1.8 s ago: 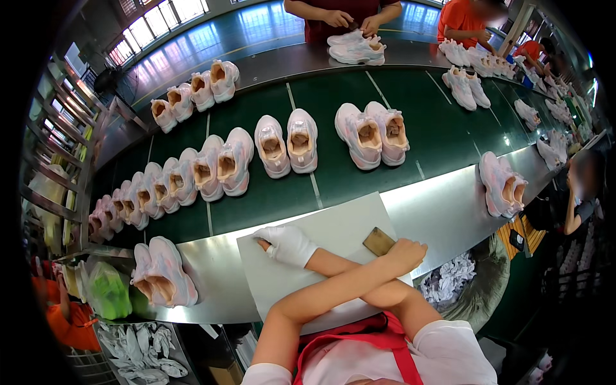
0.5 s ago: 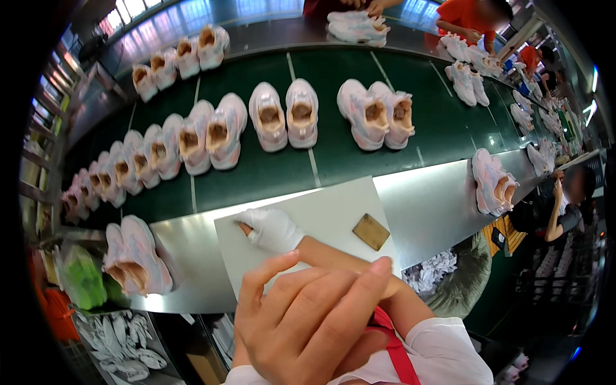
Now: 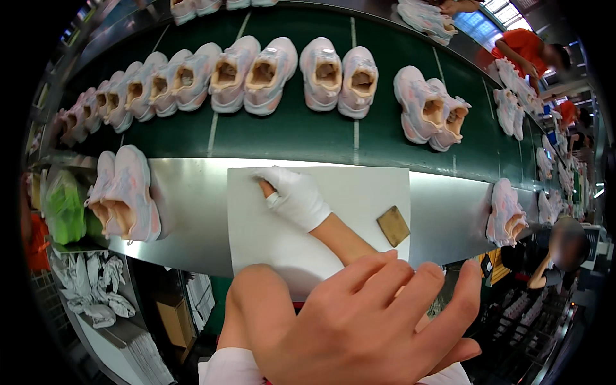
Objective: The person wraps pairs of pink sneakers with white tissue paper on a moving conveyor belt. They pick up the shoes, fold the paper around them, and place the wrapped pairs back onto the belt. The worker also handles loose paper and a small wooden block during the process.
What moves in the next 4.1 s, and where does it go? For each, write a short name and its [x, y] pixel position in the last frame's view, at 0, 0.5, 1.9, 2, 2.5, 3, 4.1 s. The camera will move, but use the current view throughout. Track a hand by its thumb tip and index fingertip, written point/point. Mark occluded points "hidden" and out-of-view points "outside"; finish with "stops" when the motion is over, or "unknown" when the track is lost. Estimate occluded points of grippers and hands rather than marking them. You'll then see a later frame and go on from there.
left hand: [450, 326]/[458, 265] outside/[455, 327] [482, 365]/[506, 367] [495, 302]/[496, 289] [418, 242]/[417, 239] [419, 247]/[419, 244] [406, 251]/[405, 243]
right hand: [265, 183]/[258, 175] [261, 187]/[254, 180] [258, 185]/[249, 175] [262, 183]/[253, 174] [246, 182]/[240, 176] [246, 180]/[240, 173] [260, 177]/[252, 170]

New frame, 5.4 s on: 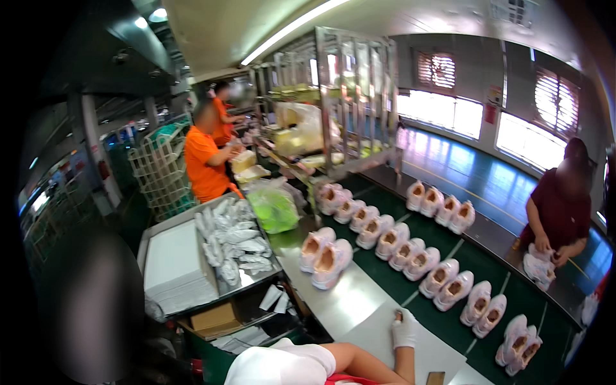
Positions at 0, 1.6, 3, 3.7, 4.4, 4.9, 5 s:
small wooden block: [435, 378] [434, 367] [434, 367] [426, 365] stops
white tissue paper sheet: [419, 354] [419, 354] [401, 340] [400, 307] [371, 322] [391, 320] [393, 321]
left hand: outside [396, 380]/[421, 367] [414, 356]/[414, 355] [399, 314]/[416, 299] [373, 303]/[392, 335] [366, 340]/[377, 337] [367, 331]/[379, 324]
right hand: [399, 314]/[399, 311] [426, 372]/[446, 364] [429, 365]/[433, 366] [363, 343]/[396, 322] [341, 360]/[344, 354] [359, 329]/[379, 321] [368, 325]/[393, 319]

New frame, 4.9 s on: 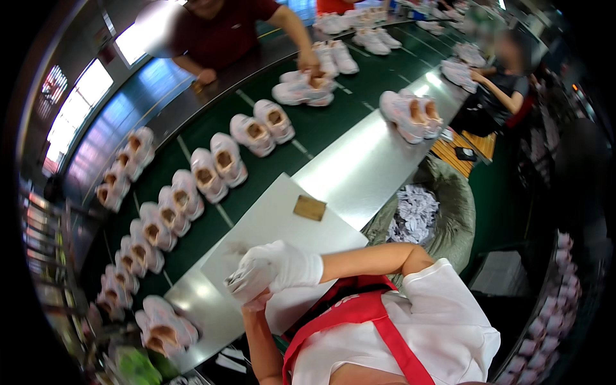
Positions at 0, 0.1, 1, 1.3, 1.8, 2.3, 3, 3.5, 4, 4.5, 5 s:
pink sneaker: [146, 329] [146, 329] [146, 329] [146, 329] [146, 329] [146, 329] [146, 329] [146, 329] [146, 329] [166, 326] [170, 328]
pink sneaker: [169, 324] [169, 324] [169, 324] [169, 324] [162, 313] [181, 292] [188, 297] [187, 295] [190, 294] [181, 304] [181, 304]
small wooden block: [309, 208] [309, 208] [309, 208] [309, 208] [309, 208] [309, 208] [309, 208] [309, 208] [309, 208] [309, 208] [290, 214]
white tissue paper sheet: [248, 277] [244, 273] [237, 279] [214, 301] [219, 292] [227, 285] [180, 312] hidden hidden hidden hidden
left hand: [271, 276]/[266, 262] [258, 273]/[249, 258] [227, 262]/[237, 256] [192, 287]/[199, 285] [155, 318]/[149, 329] [175, 303]/[162, 309] [170, 294]/[164, 289] [172, 290]/[164, 284] [179, 296]/[166, 294] [188, 334]/[180, 334] [277, 249]/[276, 245]
right hand: [259, 298]/[247, 275] [253, 290]/[246, 258] [259, 301]/[236, 276] [240, 318]/[219, 288] [242, 296]/[227, 278] [251, 285]/[240, 268] [187, 309]/[178, 299] [196, 296]/[192, 290] [183, 289]/[172, 280] [276, 220]/[266, 201] [296, 221]/[294, 201]

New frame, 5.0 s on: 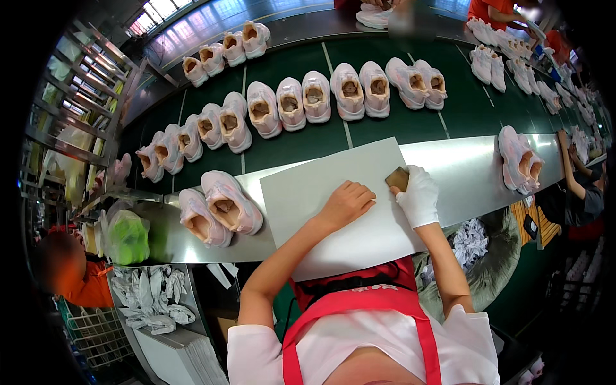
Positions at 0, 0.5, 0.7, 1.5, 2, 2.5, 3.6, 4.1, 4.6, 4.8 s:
small wooden block: [398, 179] [383, 195] [402, 182] [387, 183] [379, 184] stops
white tissue paper sheet: [332, 210] [336, 208] [339, 223] [285, 260] [306, 268] [338, 213] [262, 225] [230, 230] [203, 238] [196, 228]
left hand: [368, 204]/[371, 199] [366, 196]/[371, 187] [367, 203]/[369, 197] [337, 202]/[333, 184] [309, 212]/[282, 153] [357, 222]/[343, 187] [294, 224]/[276, 192] [209, 212]/[222, 198] [177, 231]/[185, 221] [192, 213]/[181, 203]
right hand: [398, 189]/[408, 169] [382, 202]/[383, 194] [402, 188]/[405, 181] [350, 275]/[386, 193] [330, 234]/[336, 184] [354, 196]/[354, 180] [281, 229]/[287, 195] [263, 255]/[250, 214] [233, 245]/[216, 224] [223, 228]/[212, 210]

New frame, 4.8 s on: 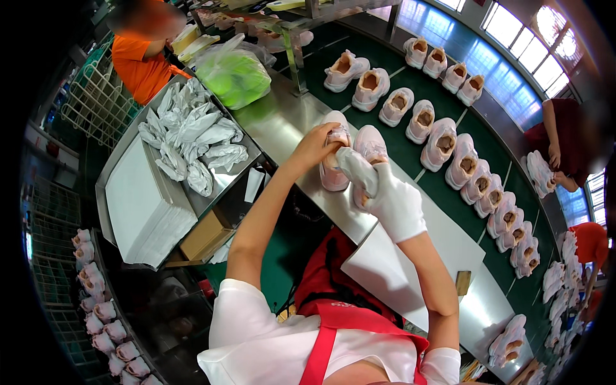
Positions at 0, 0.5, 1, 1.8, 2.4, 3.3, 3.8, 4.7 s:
pink sneaker: [334, 149] [329, 159] [327, 157] [327, 134] [349, 54] [313, 55] [320, 56] [320, 56]
pink sneaker: [372, 152] [372, 152] [372, 152] [356, 156] [367, 52] [329, 67] [338, 68] [338, 68]
small wooden block: [463, 283] [463, 283] [463, 283] [463, 283] [463, 283] [463, 283] [463, 283] [435, 265]
white tissue paper sheet: [409, 269] [409, 269] [409, 269] [409, 269] [409, 269] [409, 269] [409, 269] [421, 257]
left hand: [339, 143]/[337, 125] [338, 137]/[338, 130] [330, 153]/[330, 134] [345, 163]/[327, 157] [345, 55]/[341, 54] [320, 59]/[309, 56] [413, 190]/[429, 174] [430, 250]/[437, 252]
right hand: [367, 193]/[378, 173] [329, 164]/[337, 160] [333, 147]/[336, 134] [342, 195]/[350, 177] [368, 209]/[368, 194] [363, 208]/[361, 195] [445, 254]/[454, 246] [436, 265]/[437, 263]

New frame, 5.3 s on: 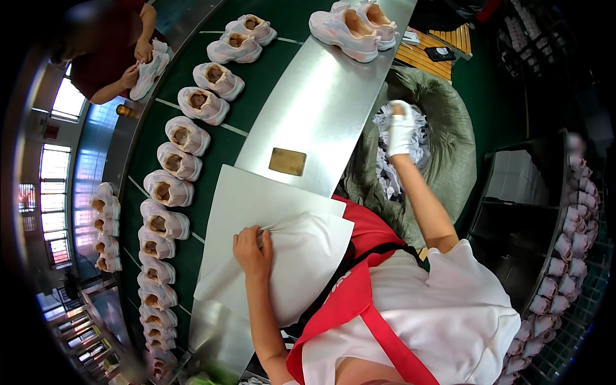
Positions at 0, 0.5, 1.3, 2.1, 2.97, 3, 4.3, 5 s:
white tissue paper sheet: [284, 262] [282, 269] [275, 300] [270, 292] [270, 286] [268, 284] [263, 304] [249, 298]
crumpled lilac-white paper: hidden hidden [235, 231] [224, 210] [209, 237] [210, 235] [233, 279] [206, 302]
left hand: [265, 231]/[260, 230] [247, 236]/[247, 232] [231, 267]/[230, 263] [222, 265]/[221, 264] [219, 261]/[219, 257] [216, 263]/[216, 259] [217, 286]/[220, 293] [213, 269]/[219, 273]
right hand: [394, 104]/[389, 105] [408, 122]/[409, 123] [231, 177]/[223, 173] [232, 189]/[224, 184] [227, 231]/[223, 221] [225, 227]/[217, 219] [264, 264]/[251, 263] [390, 167]/[394, 164]

